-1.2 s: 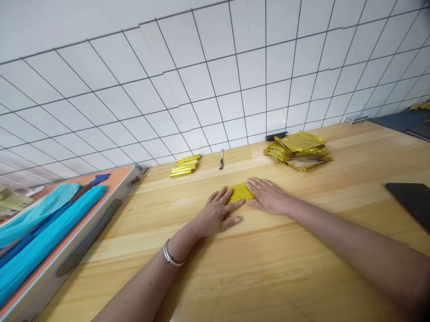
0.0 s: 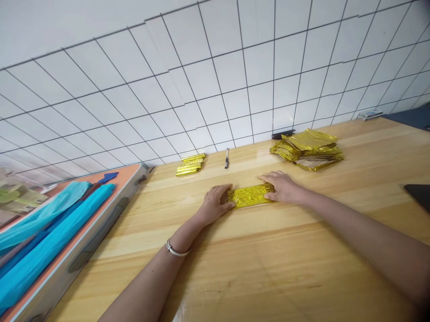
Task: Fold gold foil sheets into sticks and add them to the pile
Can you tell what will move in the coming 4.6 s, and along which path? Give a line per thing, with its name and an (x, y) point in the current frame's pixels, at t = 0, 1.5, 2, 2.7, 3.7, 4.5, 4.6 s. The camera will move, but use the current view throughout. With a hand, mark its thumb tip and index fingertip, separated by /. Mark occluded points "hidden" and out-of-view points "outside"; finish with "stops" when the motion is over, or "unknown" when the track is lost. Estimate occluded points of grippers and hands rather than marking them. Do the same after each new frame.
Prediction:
gold foil sheet with brown paper backing: (250, 196) (253, 210) (252, 208) (247, 197) (248, 205) (247, 214) (248, 216)
left hand: (233, 203)/(233, 186) (236, 201)/(235, 204) (240, 206)/(242, 209) (235, 200)/(237, 204) (233, 196)/(236, 201) (239, 205)/(238, 208) (241, 209)/(240, 209)
right hand: (266, 195)/(259, 177) (259, 200)/(264, 207) (259, 198)/(260, 204) (261, 195)/(258, 197) (258, 196)/(251, 195) (252, 204)/(248, 204) (251, 208)/(246, 208)

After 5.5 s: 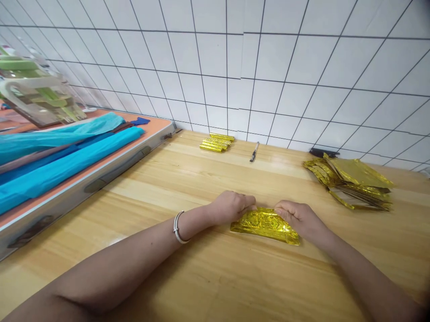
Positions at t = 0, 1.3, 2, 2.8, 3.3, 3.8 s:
gold foil sheet with brown paper backing: (265, 224) (266, 214) (271, 213) (269, 213) (269, 220) (274, 213)
left hand: (255, 209)/(249, 210) (255, 236)/(274, 211) (244, 230)/(257, 202) (242, 216)/(247, 209) (241, 208)/(247, 202) (246, 227)/(256, 214)
right hand: (276, 211)/(279, 220) (266, 232)/(264, 200) (290, 232)/(287, 199) (294, 229)/(287, 213) (300, 223)/(295, 217) (305, 216)/(299, 216)

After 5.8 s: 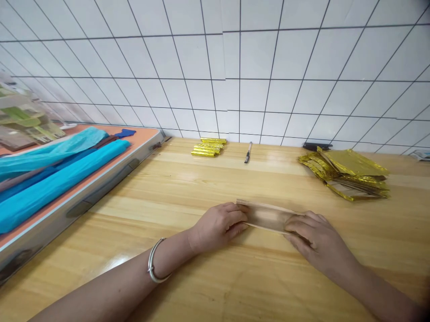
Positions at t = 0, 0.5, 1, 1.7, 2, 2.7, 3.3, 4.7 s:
left hand: (246, 226)/(249, 226) (242, 216)/(237, 222) (245, 214)/(240, 215) (253, 231)/(262, 228) (263, 260)/(273, 230) (266, 265)/(275, 230) (266, 265)/(275, 232) (243, 241)/(255, 229)
right hand: (290, 235)/(287, 233) (290, 226)/(292, 231) (291, 226)/(287, 224) (291, 224)/(288, 221) (291, 224)/(289, 222) (293, 224)/(286, 222) (294, 226)/(286, 218) (305, 258)/(292, 239)

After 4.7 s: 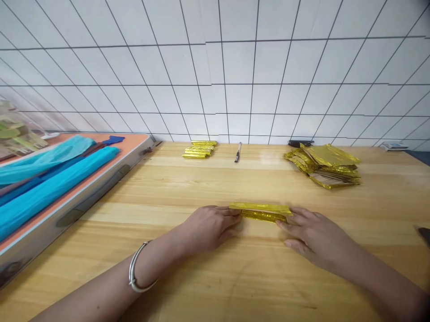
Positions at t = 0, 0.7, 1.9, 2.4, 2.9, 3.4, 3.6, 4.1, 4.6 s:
gold foil sheet with brown paper backing: (260, 212) (254, 212) (259, 225) (258, 227) (253, 228) (251, 225) stops
left hand: (234, 230)/(245, 220) (234, 236)/(229, 236) (238, 231)/(240, 228) (236, 226)/(243, 219) (246, 244)/(243, 239) (244, 253)/(256, 220) stops
right hand: (290, 241)/(279, 225) (291, 226)/(282, 214) (287, 226)/(274, 222) (285, 229)/(269, 222) (275, 223)/(264, 223) (268, 226)/(260, 223) (267, 230)/(259, 222) (266, 232)/(256, 221) (267, 226)/(263, 201)

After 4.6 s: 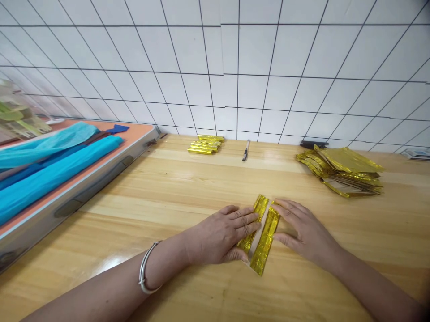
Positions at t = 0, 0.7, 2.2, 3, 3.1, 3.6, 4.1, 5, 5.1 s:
gold foil sheet with brown paper backing: (259, 233) (258, 233) (259, 231) (258, 233) (258, 234) (258, 235) (256, 233) (246, 235) (245, 234)
left hand: (250, 262)/(263, 226) (250, 263)/(263, 225) (254, 259)/(264, 233) (253, 257)/(263, 232) (254, 257)/(263, 234) (242, 288)/(257, 235) (222, 310)/(240, 258) (240, 281)/(241, 263) (238, 266)/(235, 264)
right hand: (277, 234)/(273, 206) (275, 233)/(269, 208) (272, 247)/(264, 214) (261, 221)/(251, 202) (258, 222)/(247, 203) (258, 235)/(248, 208) (256, 236)/(246, 209) (264, 230)/(251, 214) (263, 231)/(251, 214)

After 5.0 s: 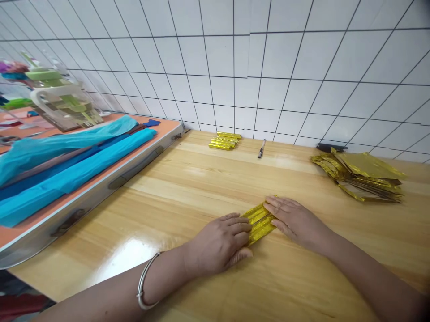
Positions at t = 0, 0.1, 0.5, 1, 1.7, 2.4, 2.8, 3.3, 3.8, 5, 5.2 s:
gold foil sheet with brown paper backing: (259, 222) (258, 222) (261, 221) (260, 222) (257, 223) (255, 225) (254, 225) (254, 226) (259, 210) (273, 204) (266, 205)
left hand: (253, 256)/(253, 244) (252, 245)/(248, 244) (250, 244)/(265, 229) (253, 287)/(265, 229) (241, 292)/(258, 238) (244, 286)/(250, 246) (244, 285)/(252, 243) (241, 295)/(253, 248) (248, 246)/(254, 230) unknown
right hand: (275, 221)/(264, 206) (274, 222)/(264, 206) (274, 221)/(264, 207) (268, 238)/(260, 209) (270, 233)/(264, 204) (270, 232)/(264, 203) (265, 227)/(262, 203) (265, 227)/(260, 204) (270, 214)/(271, 193) (267, 218)/(263, 195) (271, 217)/(267, 195)

